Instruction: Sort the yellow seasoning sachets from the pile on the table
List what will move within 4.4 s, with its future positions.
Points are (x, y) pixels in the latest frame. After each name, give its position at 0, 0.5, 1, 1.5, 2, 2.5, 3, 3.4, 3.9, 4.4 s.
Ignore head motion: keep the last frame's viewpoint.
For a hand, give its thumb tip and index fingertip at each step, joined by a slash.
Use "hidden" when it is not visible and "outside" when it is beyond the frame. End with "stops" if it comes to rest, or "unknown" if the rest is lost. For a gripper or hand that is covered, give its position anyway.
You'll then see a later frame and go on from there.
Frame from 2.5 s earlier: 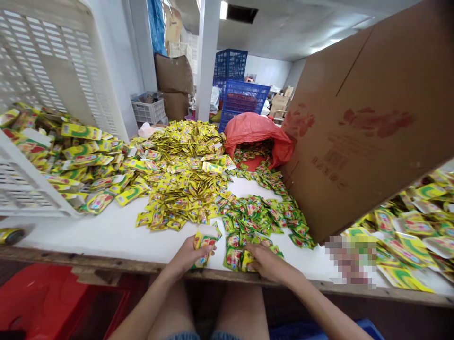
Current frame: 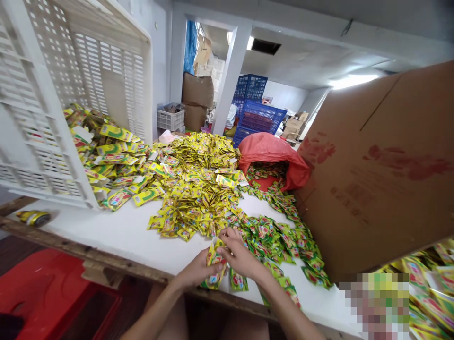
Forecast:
small yellow printed carton: (147, 195) (147, 195) (147, 195) (147, 195) (147, 195) (147, 195) (147, 195) (147, 195) (147, 195) (154, 214)
left hand: (224, 265)/(226, 252) (225, 263)/(225, 248) (227, 265)/(226, 255) (225, 263)/(223, 254) (218, 259)/(215, 254) (218, 257)/(222, 256) (217, 248)/(218, 250) (215, 253)/(218, 253) (177, 220)/(177, 209) (155, 218)/(155, 211)
right hand: (220, 247)/(219, 246) (222, 247)/(221, 250) (224, 251)/(225, 251) (227, 252)/(225, 252) (229, 259)/(225, 257) (225, 260)/(220, 255) (222, 249)/(220, 253) (221, 259)/(219, 255) unknown

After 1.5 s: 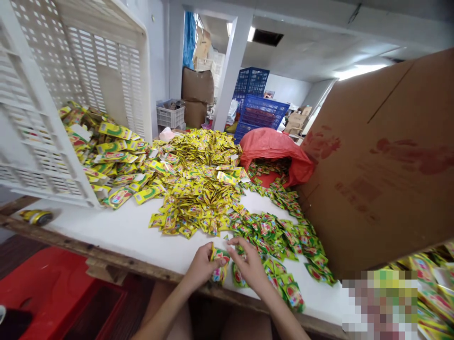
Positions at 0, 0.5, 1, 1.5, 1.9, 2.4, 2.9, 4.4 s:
small yellow printed carton: (148, 193) (148, 193) (148, 193) (148, 193) (148, 193) (148, 193) (155, 212) (215, 259)
left hand: (226, 261)/(225, 251) (219, 257)/(217, 251) (219, 255)/(223, 253) (218, 245)/(219, 248) (216, 251)/(219, 250) (177, 218)/(177, 207) (156, 215)/(156, 209) (226, 265)/(224, 259)

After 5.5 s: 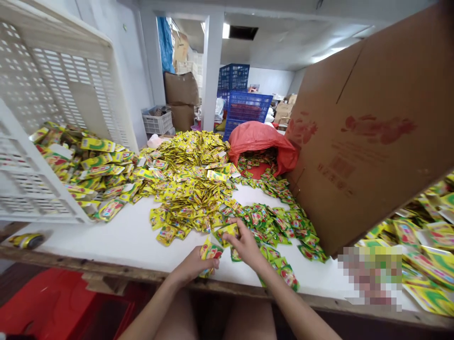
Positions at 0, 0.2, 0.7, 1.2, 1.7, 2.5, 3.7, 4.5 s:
bunch of yellow and green sachets: (227, 232) (223, 236) (215, 240) (214, 238) (212, 237) (211, 239) hidden hidden
left hand: (221, 263)/(219, 260) (220, 264)/(219, 259) (218, 264)/(218, 262) (215, 257)/(217, 259) (215, 260)/(217, 260) (215, 262)/(217, 258) (207, 254)/(203, 237) (209, 248)/(212, 245)
right hand: (228, 235)/(230, 225) (221, 238)/(221, 231) (218, 241)/(212, 237) (215, 240)/(214, 236) (214, 239)/(218, 243) (214, 239)/(216, 243) (217, 250)/(218, 246) (216, 249)/(214, 247)

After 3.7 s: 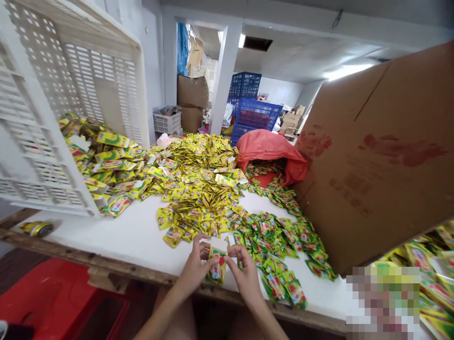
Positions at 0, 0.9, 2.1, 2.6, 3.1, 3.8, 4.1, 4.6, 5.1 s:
small yellow printed carton: (218, 264) (219, 268) (231, 274) hidden hidden hidden hidden hidden hidden
small yellow printed carton: (119, 204) (119, 204) (119, 204) (120, 198) (138, 248) (144, 245) stops
small yellow printed carton: hidden hidden hidden hidden hidden (133, 232) (191, 255) (212, 265) (220, 262)
bunch of yellow and green sachets: hidden hidden hidden hidden hidden (240, 236) (249, 259) (248, 260) (225, 244)
left hand: (218, 259)/(213, 241) (220, 253)/(223, 250) (219, 259)/(218, 241) (142, 196)/(138, 180) (153, 230)/(153, 209) (144, 220)/(147, 218) (195, 235)/(198, 235) (222, 260)/(219, 250) (229, 267)/(226, 260)
right hand: (227, 256)/(229, 252) (227, 255)/(224, 253) (241, 267)/(236, 257) unknown

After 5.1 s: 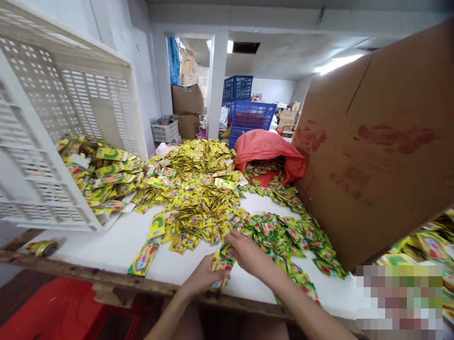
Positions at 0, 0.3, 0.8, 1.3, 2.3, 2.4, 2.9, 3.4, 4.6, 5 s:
small yellow printed carton: (145, 258) (145, 258) (145, 258) (145, 258) (145, 258) (145, 258) (147, 256) (139, 260) (199, 265) (200, 266)
small yellow printed carton: (222, 269) (217, 270) (214, 269) (215, 272) (215, 273) (215, 276) hidden hidden hidden hidden
left hand: (230, 273)/(228, 266) (226, 267)/(225, 261) (223, 263)/(222, 252) (218, 262)/(216, 261) (216, 257)/(219, 257) (216, 263)/(219, 262) (156, 247)/(144, 240) (149, 248)/(144, 248) (204, 262)/(206, 254) (204, 266)/(208, 253)
right hand: (231, 250)/(226, 249) (224, 248)/(219, 241) (222, 255)/(220, 254) (224, 259)/(220, 258) (224, 258)/(220, 261) (222, 265)/(219, 264) (310, 308)/(305, 302) (232, 254)/(225, 247) (227, 232)/(229, 225) (228, 233)/(230, 233)

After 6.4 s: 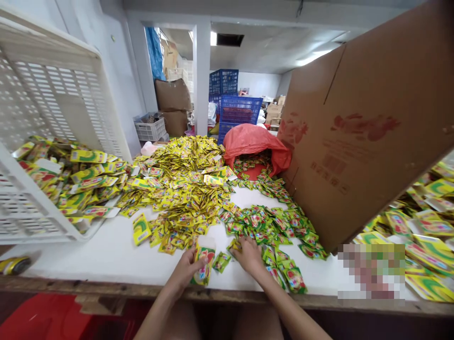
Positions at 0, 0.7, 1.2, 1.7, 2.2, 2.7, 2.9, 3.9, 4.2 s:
bunch of yellow and green sachets: (235, 246) (234, 252) (238, 272) (215, 241) (208, 244) hidden hidden hidden hidden
left hand: (210, 257)/(210, 248) (207, 261)/(207, 244) (207, 261)/(208, 244) (210, 266)/(216, 258) (209, 262)/(214, 256) (208, 261)/(212, 251) (205, 260)/(204, 245) (204, 255)/(203, 249) (203, 254)/(203, 250)
right hand: (233, 248)/(236, 243) (232, 262)/(233, 252) (244, 280)/(237, 269) (214, 241)/(212, 241) (209, 246)/(207, 241) (208, 251)/(208, 257) (204, 251)/(204, 258) (209, 253)/(207, 251) (210, 252)/(207, 252)

